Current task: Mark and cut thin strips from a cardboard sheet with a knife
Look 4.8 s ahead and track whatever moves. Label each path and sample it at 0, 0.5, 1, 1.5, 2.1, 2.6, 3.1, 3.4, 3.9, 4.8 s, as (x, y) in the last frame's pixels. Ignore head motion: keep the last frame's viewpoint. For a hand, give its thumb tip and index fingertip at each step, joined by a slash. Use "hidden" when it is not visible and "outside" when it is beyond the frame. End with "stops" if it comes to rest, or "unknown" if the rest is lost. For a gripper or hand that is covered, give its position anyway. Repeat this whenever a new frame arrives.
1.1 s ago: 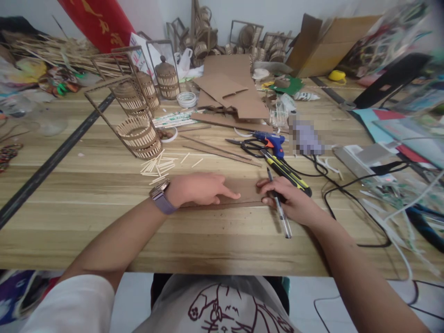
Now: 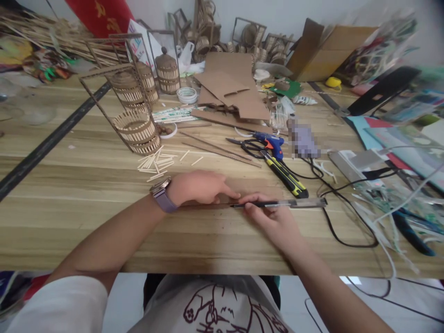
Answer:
clear pen with black grip: (277, 203) (265, 209) (279, 206) (269, 208) (269, 207) (288, 208) (272, 213) (266, 212) (295, 206) (270, 211)
right hand: (244, 203)/(238, 204) (233, 205)/(228, 206) (255, 196)/(250, 188) (246, 202)/(245, 192) (246, 201)/(245, 193) (263, 189)/(257, 181) (237, 206)/(234, 208) (234, 205)/(231, 208) (259, 200)/(257, 205) (236, 205)/(233, 208)

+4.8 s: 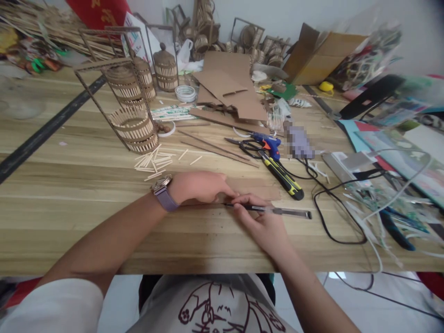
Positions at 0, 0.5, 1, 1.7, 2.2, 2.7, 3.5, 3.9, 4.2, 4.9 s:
clear pen with black grip: (269, 210) (296, 205) (328, 209) (313, 209) (319, 205) (289, 223) (278, 221) (267, 209) stops
narrow cardboard strip: (234, 188) (235, 188) (236, 187) (236, 188) (236, 188) (236, 188) (222, 190) stops
left hand: (216, 194)/(236, 201) (214, 195)/(237, 198) (214, 195)/(237, 198) (214, 195)/(237, 198) (214, 195)/(237, 198) (214, 194)/(237, 198) (194, 201)/(222, 197) stops
right hand: (236, 204)/(232, 208) (262, 199)/(259, 203) (288, 198)/(286, 203) (275, 201)/(272, 204) (283, 199)/(280, 202) (271, 202)/(261, 194) (263, 202)/(254, 194) (253, 197)/(246, 192) stops

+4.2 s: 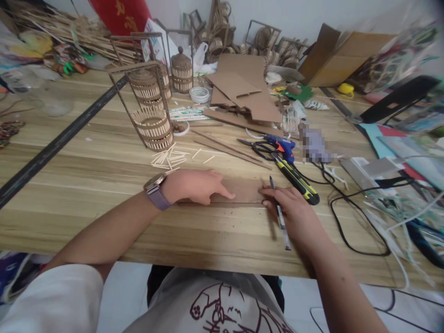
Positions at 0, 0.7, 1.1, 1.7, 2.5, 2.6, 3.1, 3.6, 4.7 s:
clear pen with black grip: (280, 213) (279, 214) (279, 214) (311, 229) (215, 224) (213, 224) (219, 225) (216, 225) (274, 226)
right hand: (266, 199)/(258, 195) (266, 200)/(259, 196) (266, 201)/(259, 196) (266, 201)/(259, 188) (190, 211)/(186, 209) (188, 211)/(184, 209) (193, 210)/(190, 210) (190, 210)/(187, 210) (237, 208)/(236, 213)

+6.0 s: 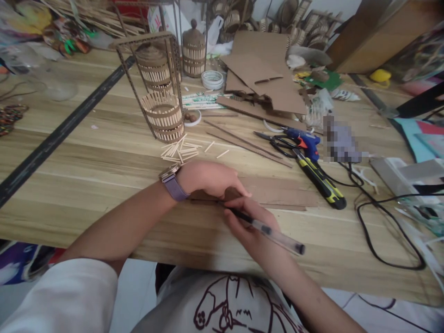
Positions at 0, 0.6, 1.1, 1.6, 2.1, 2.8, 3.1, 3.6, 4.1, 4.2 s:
clear pen with black grip: (264, 228) (395, 258) (292, 203) (264, 171) (255, 150) stops
yellow and black utility knife: (321, 180) (321, 180) (321, 180) (321, 180) (321, 180) (321, 180) (320, 176) (323, 171) stops
narrow cardboard strip: (253, 189) (255, 189) (253, 185) (250, 172) (263, 155) (262, 158) (271, 164) (268, 167) (266, 162) (266, 162)
wider rectangular cardboard sheet: (262, 206) (262, 206) (262, 206) (262, 206) (262, 206) (262, 206) (262, 206) (262, 206) (255, 191) (254, 191)
left hand: (221, 192)/(247, 199) (219, 194)/(246, 197) (228, 186)/(246, 180) (229, 178)/(240, 172) (227, 175)/(232, 173) (222, 167)/(224, 168) (220, 167)/(224, 167) (221, 168)/(226, 166) (239, 188)/(235, 184) (239, 189)/(235, 184)
right hand: (229, 210)/(225, 211) (327, 212)/(321, 208) (273, 191)/(268, 187) (273, 169)/(271, 157) (288, 167)/(283, 166) (273, 174)/(269, 171) (307, 165)/(310, 170) (305, 170)/(320, 165) (313, 157)/(307, 159) (315, 155)/(307, 159)

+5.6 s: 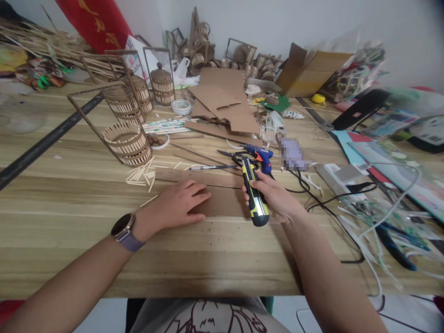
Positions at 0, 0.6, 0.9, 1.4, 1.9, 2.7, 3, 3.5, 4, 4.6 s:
yellow and black utility knife: (254, 191) (248, 195) (246, 195) (247, 197) (246, 198) (246, 205) (243, 207) (235, 207) (238, 204) (237, 202)
wider rectangular cardboard sheet: (212, 203) (204, 201) (205, 200) (204, 200) (208, 201) stops
left hand: (202, 215)/(209, 196) (183, 194)/(180, 191) (148, 193)/(150, 199) (184, 180)/(185, 177) (207, 202)/(206, 181) (207, 217)/(211, 192) stops
right hand: (245, 183)/(248, 178) (239, 188)/(239, 179) (238, 189)/(237, 179) (236, 194)/(236, 186) (236, 191)/(233, 182) (237, 201)/(235, 191) (234, 203)/(230, 192) (231, 211)/(227, 181) (234, 206)/(225, 182) (233, 203)/(224, 189)

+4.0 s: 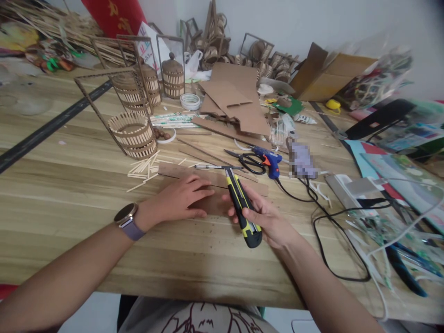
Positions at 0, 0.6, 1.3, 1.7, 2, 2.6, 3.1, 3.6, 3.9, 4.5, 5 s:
yellow and black utility knife: (244, 209) (243, 207) (227, 205) (218, 208) (217, 208) (214, 208) (212, 209) (214, 210) (217, 211) (223, 212) (225, 214)
wider rectangular cardboard sheet: (213, 202) (213, 202) (202, 207) stops
left hand: (207, 216)/(215, 192) (207, 217)/(214, 193) (207, 184)/(208, 170) (216, 186)/(214, 166) (216, 186)/(215, 167) (217, 187)/(216, 167) (216, 187)/(217, 168) (216, 191)/(223, 180) (217, 193)/(225, 184) stops
right hand: (240, 211)/(231, 184) (239, 208)/(229, 191) (225, 209)/(224, 205) (218, 212)/(217, 201) (219, 213)/(217, 203) (223, 212)/(217, 209) (229, 211)/(217, 207) (228, 211)/(219, 209) (229, 211)/(223, 209) (234, 213)/(225, 208) (233, 214)/(229, 210)

